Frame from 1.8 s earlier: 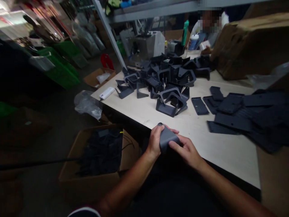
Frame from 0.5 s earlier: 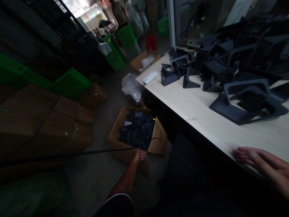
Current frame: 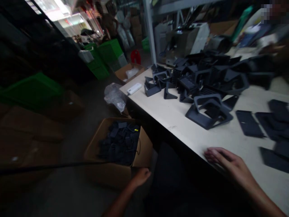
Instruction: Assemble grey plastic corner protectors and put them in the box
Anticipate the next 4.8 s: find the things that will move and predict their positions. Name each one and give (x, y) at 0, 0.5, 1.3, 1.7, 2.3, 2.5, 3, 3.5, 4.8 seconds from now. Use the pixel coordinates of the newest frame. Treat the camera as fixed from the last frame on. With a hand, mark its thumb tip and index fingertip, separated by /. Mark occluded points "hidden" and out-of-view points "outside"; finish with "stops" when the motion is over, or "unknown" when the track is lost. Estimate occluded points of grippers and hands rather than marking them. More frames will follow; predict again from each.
grey ribbed corner bracket: (200, 115) (200, 115) (200, 115) (185, 111) (190, 112) (191, 113) (189, 115) (184, 110) (183, 174)
flat grey keyhole plate: outside outside outside outside outside outside (235, 148) (232, 149) (235, 149)
left hand: (154, 172)/(151, 176) (170, 163)/(168, 166) (184, 125)/(180, 118) (185, 118)/(186, 111) unknown
right hand: (212, 151)/(207, 151) (221, 123)/(231, 113) (207, 135)/(205, 123) (278, 162)/outside outside outside (254, 165)/(241, 155) (249, 164)/(243, 155) (241, 166)/(242, 155)

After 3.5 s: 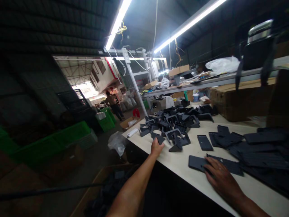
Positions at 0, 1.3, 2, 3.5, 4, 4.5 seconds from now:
grey ribbed corner bracket: (158, 138) (152, 172) (157, 152) (161, 142) stops
black smartphone: hidden hidden hidden hidden (191, 90) (168, 144)
left hand: (163, 140)/(162, 139) (146, 161)/(154, 161) (163, 163)/(164, 158) unknown
right hand: (207, 171)/(203, 166) (206, 176)/(202, 165) (208, 178)/(201, 164) unknown

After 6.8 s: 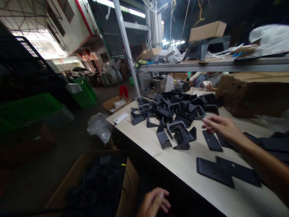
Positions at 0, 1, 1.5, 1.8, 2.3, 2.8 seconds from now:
grey ribbed corner bracket: (137, 118) (138, 117) (145, 120) (144, 118) (160, 137) (171, 138)
left hand: (161, 190)/(168, 194) (136, 119)/(134, 119) (143, 122)/(142, 124) (145, 125)/(145, 128) (158, 143)/(158, 149) (168, 143)/(173, 149)
right hand: (203, 119)/(203, 122) (183, 175)/(181, 176) (181, 173)/(180, 177) (181, 172)/(180, 176) (182, 172)/(180, 174) (184, 177)/(184, 176)

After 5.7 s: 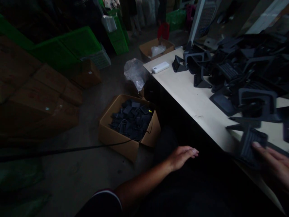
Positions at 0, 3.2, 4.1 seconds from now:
flat grey keyhole plate: (251, 148) (226, 143) (206, 143)
grey ribbed corner bracket: (244, 124) (198, 141) (193, 140)
left hand: (195, 149)/(200, 153) (194, 120)/(219, 129) (199, 123)/(220, 134)
right hand: (241, 148)/(249, 149) (236, 166)/(246, 146) (211, 163)/(215, 146)

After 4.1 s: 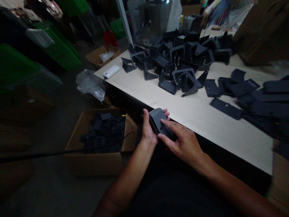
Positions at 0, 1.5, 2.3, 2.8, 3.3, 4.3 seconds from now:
flat grey keyhole plate: (162, 123) (166, 132) (173, 138) (167, 122) (173, 131) (192, 154)
grey ribbed corner bracket: (154, 125) (160, 136) (169, 140) (164, 125) (173, 131) (190, 155)
left hand: (143, 108)/(163, 110) (157, 111)/(163, 119) (162, 122)/(157, 132) (152, 117)/(155, 121) (152, 122)/(161, 125) (186, 135)/(190, 135)
right hand: (161, 136)/(162, 121) (164, 138)/(168, 135) (176, 124)/(177, 133) (186, 105)/(184, 109) (180, 134)/(172, 136) (199, 168)/(187, 155)

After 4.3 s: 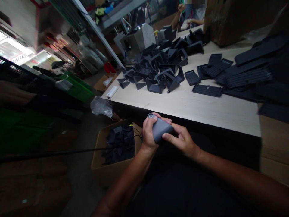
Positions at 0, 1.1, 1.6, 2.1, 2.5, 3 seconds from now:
flat grey keyhole plate: (162, 129) (157, 119) (150, 113) (144, 108) (138, 112) (138, 111)
grey ribbed corner bracket: (160, 130) (152, 122) (147, 115) (143, 110) (138, 113) (137, 113)
left hand: (155, 117)/(159, 117) (142, 110)/(151, 111) unknown
right hand: (163, 135)/(161, 132) (160, 111)/(161, 115) unknown

